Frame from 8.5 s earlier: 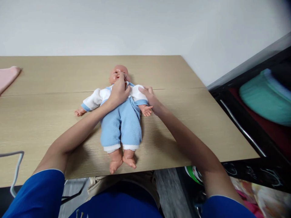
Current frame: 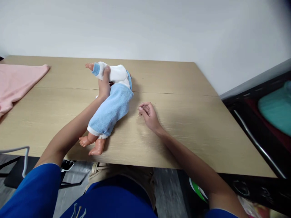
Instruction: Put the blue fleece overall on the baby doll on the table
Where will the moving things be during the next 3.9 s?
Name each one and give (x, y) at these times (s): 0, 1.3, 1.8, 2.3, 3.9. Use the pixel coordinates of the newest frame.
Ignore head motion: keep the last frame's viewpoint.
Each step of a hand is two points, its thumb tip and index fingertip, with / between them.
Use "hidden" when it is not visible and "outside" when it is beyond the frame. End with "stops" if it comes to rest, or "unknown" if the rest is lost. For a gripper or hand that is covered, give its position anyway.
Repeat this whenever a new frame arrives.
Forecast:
baby doll in white top: (116, 92) (128, 103) (130, 104) (130, 105) (106, 215)
blue fleece overall: (112, 108) (125, 118) (128, 114) (128, 115) (124, 195)
left hand: (106, 64)/(113, 66) (151, 108)/(151, 88) (110, 89)/(108, 91) (122, 92)/(120, 91) (92, 190)/(101, 172)
right hand: (139, 107)/(141, 107) (163, 93)/(143, 99) (155, 99)/(150, 105) (144, 103)/(147, 96) outside

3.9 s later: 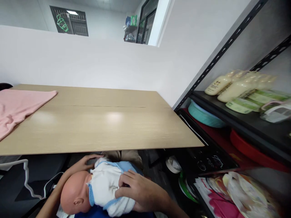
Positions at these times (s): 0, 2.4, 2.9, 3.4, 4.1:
blue fleece overall: (124, 168) (137, 182) stops
left hand: (100, 167)/(105, 159) (108, 170)/(102, 169) (107, 171)/(101, 170) (105, 169)/(99, 170) (106, 167)/(99, 169)
right hand: (122, 204)/(113, 196) (128, 161)/(131, 162) (132, 164)/(132, 169) (142, 172)/(144, 175) (143, 184)/(145, 187)

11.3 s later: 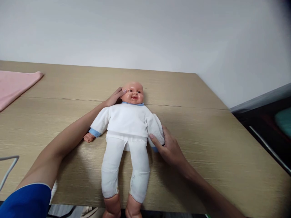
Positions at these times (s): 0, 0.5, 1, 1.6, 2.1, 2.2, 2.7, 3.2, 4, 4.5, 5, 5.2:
baby doll in white top: (128, 130) (128, 130) (128, 130) (128, 130) (128, 127) (127, 128) (128, 128) (128, 128) (129, 120) (129, 116) stops
right hand: (150, 133)/(153, 126) (150, 134)/(152, 127) (150, 133)/(152, 126) (150, 134)/(152, 126) (151, 129)/(155, 122) (151, 129)/(155, 122) (170, 125)/(173, 120) outside (148, 190)/(154, 194) (146, 181)/(151, 184) (158, 210)/(164, 217) (158, 211)/(163, 207)

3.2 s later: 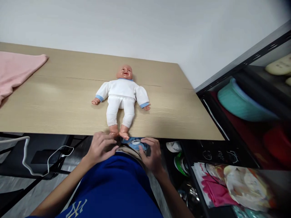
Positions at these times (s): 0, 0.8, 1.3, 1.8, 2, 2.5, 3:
baby doll in white top: (122, 94) (124, 88) (124, 86) stops
left hand: (117, 145)/(116, 142) (113, 128)/(108, 125) (114, 124)/(108, 123) (114, 136)/(111, 135) (120, 149)/(120, 148) (126, 146)/(126, 142) (128, 151)/(129, 149)
right hand: (141, 144)/(142, 142) (135, 128)/(138, 128) (134, 125)/(137, 125) (140, 138)/(142, 136) (141, 145)/(144, 141) (136, 154)/(134, 147) (142, 137)/(142, 139)

